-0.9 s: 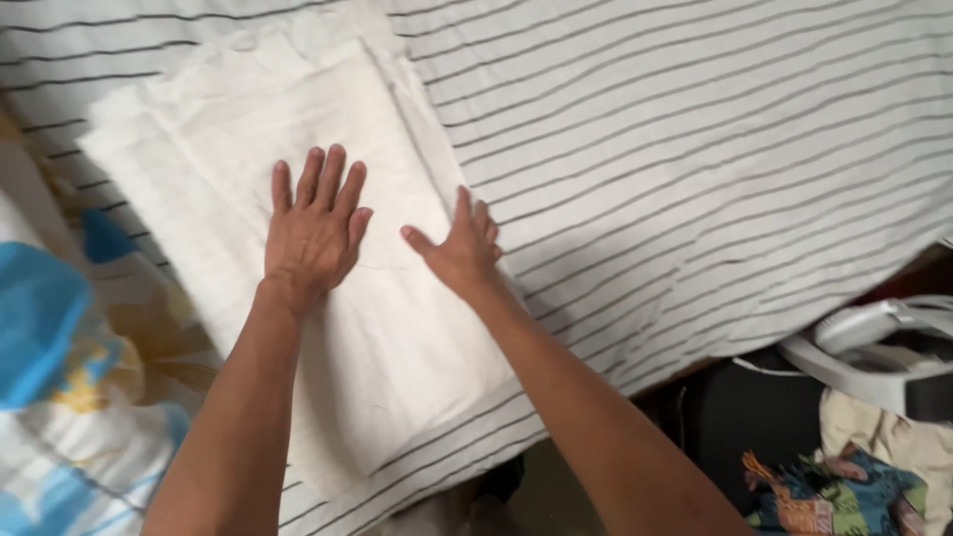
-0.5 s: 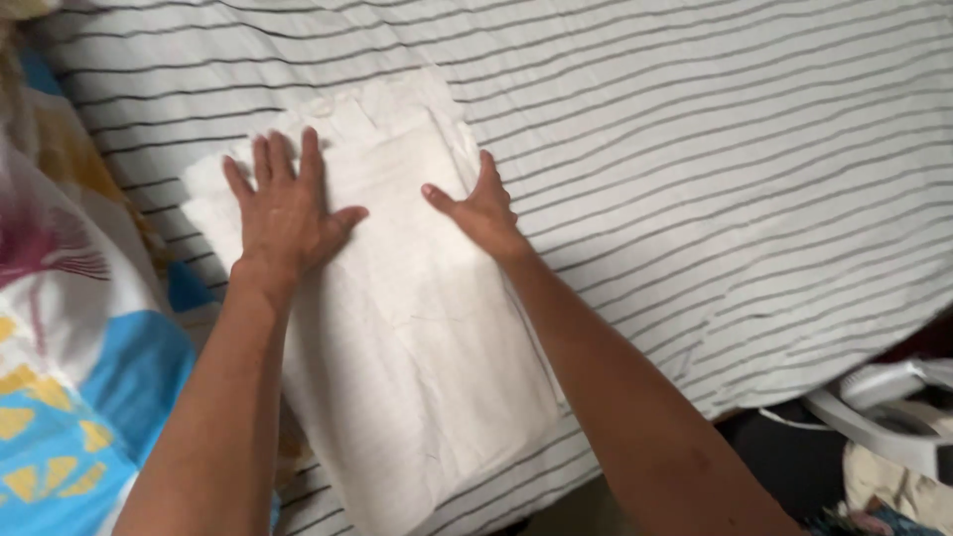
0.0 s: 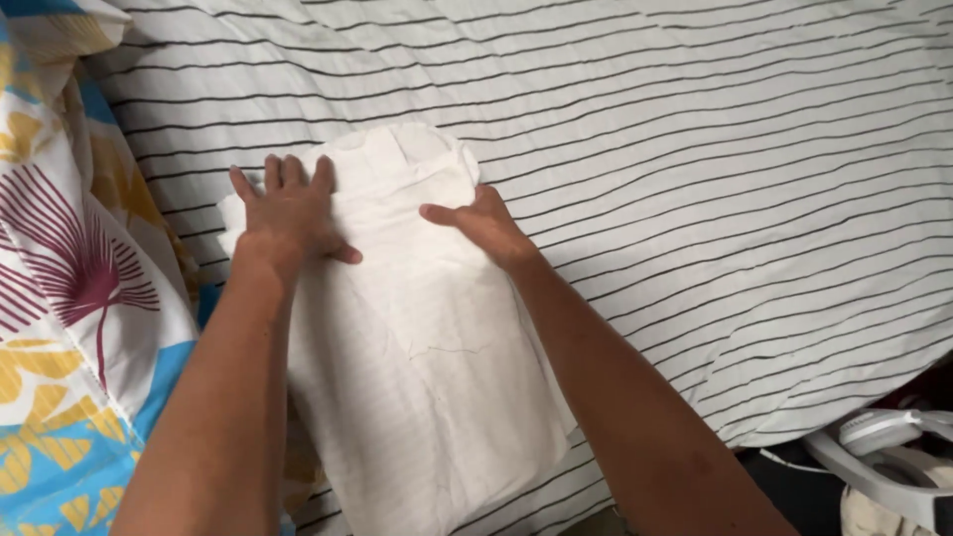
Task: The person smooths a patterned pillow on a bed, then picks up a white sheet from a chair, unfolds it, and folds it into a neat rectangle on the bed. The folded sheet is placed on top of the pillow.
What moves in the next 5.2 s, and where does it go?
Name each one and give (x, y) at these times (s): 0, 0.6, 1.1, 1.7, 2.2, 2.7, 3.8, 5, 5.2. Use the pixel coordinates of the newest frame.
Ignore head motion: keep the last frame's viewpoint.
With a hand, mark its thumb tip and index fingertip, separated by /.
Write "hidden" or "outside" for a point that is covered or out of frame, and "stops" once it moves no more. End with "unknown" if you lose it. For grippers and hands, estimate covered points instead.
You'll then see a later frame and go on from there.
folded white sheet: (410, 328) (424, 362) (442, 446) outside hidden hidden outside outside outside
left hand: (359, 263)/(327, 160) (317, 291)/(317, 254) (314, 395)/(316, 365) outside unknown
right hand: (416, 209)/(448, 197) (438, 282)/(436, 232) (504, 414)/(496, 359) outside unknown

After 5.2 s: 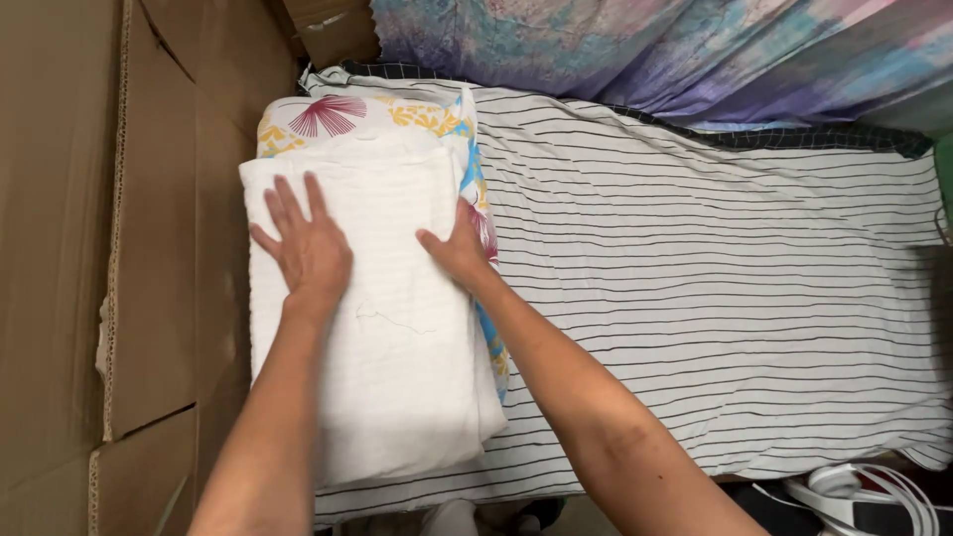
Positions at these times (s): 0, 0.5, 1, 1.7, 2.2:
folded white sheet: (372, 310) (378, 289) (363, 284) stops
left hand: (326, 225)/(306, 181) (288, 178)/(251, 171) (354, 188)/(334, 163) (332, 180)/(307, 160) (353, 287)/(323, 259)
right hand: (421, 231)/(459, 197) (423, 172)/(445, 166) (368, 212)/(370, 178) (377, 181)/(396, 154) (373, 319)/(390, 275)

